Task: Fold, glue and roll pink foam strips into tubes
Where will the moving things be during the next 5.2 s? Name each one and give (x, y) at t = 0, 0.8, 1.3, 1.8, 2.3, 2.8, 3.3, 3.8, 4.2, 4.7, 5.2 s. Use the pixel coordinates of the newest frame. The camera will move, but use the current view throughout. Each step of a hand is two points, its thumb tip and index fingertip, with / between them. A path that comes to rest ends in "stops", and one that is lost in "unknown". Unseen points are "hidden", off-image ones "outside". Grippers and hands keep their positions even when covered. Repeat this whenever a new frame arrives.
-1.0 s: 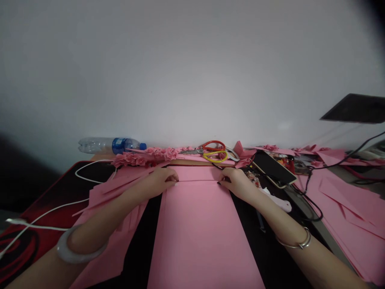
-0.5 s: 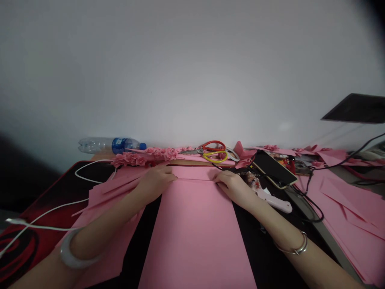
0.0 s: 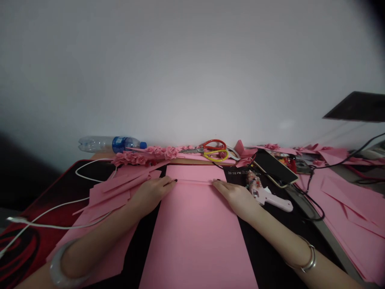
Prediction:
right hand: (226, 192)/(212, 183) (194, 202)/(194, 181) (194, 201)/(195, 180) (220, 195)/(219, 179) (223, 183)/(219, 182) (222, 180)/(217, 183) (210, 196)/(207, 181) (210, 200)/(209, 181) (222, 186)/(221, 188) (222, 181)/(218, 180) (223, 188)/(217, 191)

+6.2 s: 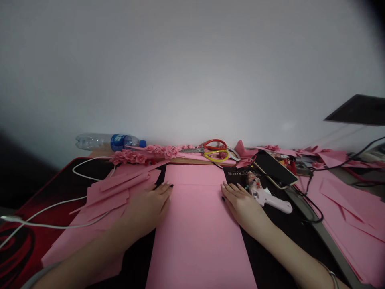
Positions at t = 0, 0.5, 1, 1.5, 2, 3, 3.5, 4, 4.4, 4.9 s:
left hand: (167, 197)/(173, 188) (168, 182)/(170, 187) (170, 183)/(174, 185) (170, 178)/(175, 186) (168, 185)/(176, 187) (178, 196)/(186, 185) (172, 182)/(171, 190) (173, 179)/(175, 187) (177, 202)/(189, 188) (174, 200)/(183, 187)
right hand: (227, 195)/(220, 187) (223, 186)/(225, 191) (226, 187)/(222, 188) (224, 184)/(223, 190) (229, 194)/(218, 189) (217, 201)/(212, 187) (229, 187)/(225, 191) (227, 185)/(223, 190) (217, 200)/(210, 187) (220, 198)/(213, 187)

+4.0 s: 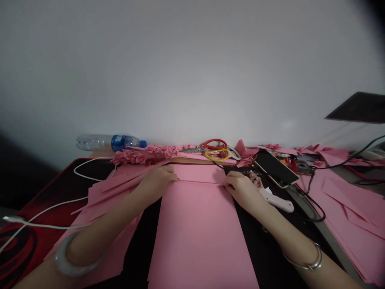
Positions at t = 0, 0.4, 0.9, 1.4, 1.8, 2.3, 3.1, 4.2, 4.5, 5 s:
left hand: (173, 179)/(176, 187) (178, 202)/(190, 188) (174, 200)/(184, 187) (172, 183)/(174, 190) (173, 182)/(178, 186) (171, 202)/(182, 193) (164, 200)/(175, 191) (168, 193)/(179, 195) (188, 213)/(198, 193) (172, 203)/(180, 189)
right hand: (228, 184)/(224, 190) (217, 200)/(211, 187) (221, 198)/(214, 187) (228, 187)/(226, 190) (228, 188)/(224, 189) (228, 204)/(219, 194) (231, 203)/(219, 196) (229, 195)/(220, 194) (212, 205)/(203, 190) (229, 202)/(218, 190)

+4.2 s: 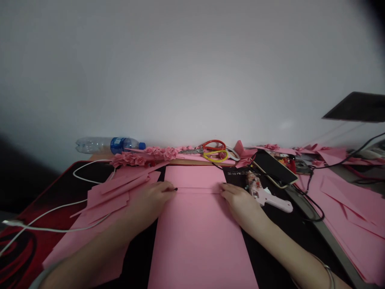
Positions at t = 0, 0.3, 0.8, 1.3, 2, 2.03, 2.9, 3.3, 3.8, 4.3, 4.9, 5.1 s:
left hand: (167, 194)/(178, 196) (187, 214)/(197, 194) (171, 204)/(179, 190) (169, 189)/(169, 195) (166, 195)/(171, 204) (166, 197)/(171, 206) (172, 212)/(184, 195) (166, 202)/(173, 201) unknown
right hand: (228, 196)/(219, 195) (211, 206)/(202, 191) (228, 203)/(217, 190) (228, 190)/(223, 192) (229, 197)/(220, 199) (229, 199)/(219, 199) (228, 213)/(212, 196) (231, 200)/(228, 203) (226, 194)/(228, 200) (226, 191)/(224, 197) (207, 209)/(203, 191) (197, 210)/(195, 190)

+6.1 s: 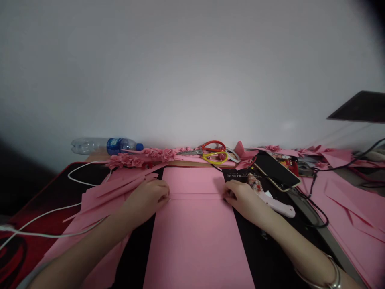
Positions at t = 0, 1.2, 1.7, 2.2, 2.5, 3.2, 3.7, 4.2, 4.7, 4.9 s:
left hand: (167, 192)/(166, 202) (190, 222)/(199, 200) (164, 214)/(172, 203) (167, 199)/(168, 207) (165, 196)/(170, 195) (171, 217)/(184, 198) (172, 216)/(183, 196) (167, 205)/(174, 199) (167, 193)/(168, 201) (169, 191)/(172, 195)
right hand: (232, 195)/(223, 197) (206, 214)/(197, 197) (236, 208)/(227, 197) (220, 201)/(218, 202) (221, 200)/(221, 200) (215, 215)/(208, 195) (215, 216)/(211, 197) (224, 198)/(220, 201) (228, 199)/(220, 197) (227, 197)/(223, 200)

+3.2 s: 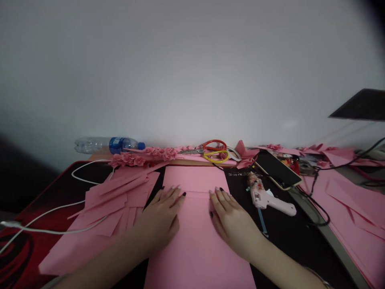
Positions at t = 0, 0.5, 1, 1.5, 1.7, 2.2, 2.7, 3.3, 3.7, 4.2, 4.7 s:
left hand: (173, 215)/(185, 196) (173, 214)/(185, 194) (169, 203)/(175, 198) (169, 191)/(170, 199) (170, 189)/(174, 193) (166, 210)/(179, 196) (176, 215)/(189, 195) (171, 198)/(173, 203) (170, 194)/(173, 192) (167, 204)/(174, 209) (182, 223)/(200, 202)
right hand: (216, 213)/(209, 194) (216, 214)/(212, 195) (225, 196)/(221, 199) (229, 197)/(221, 195) (228, 195)/(223, 198) (228, 206)/(217, 197) (212, 212)/(203, 197) (226, 197)/(225, 204) (229, 196)/(221, 196) (225, 207)/(219, 206) (201, 224)/(198, 201)

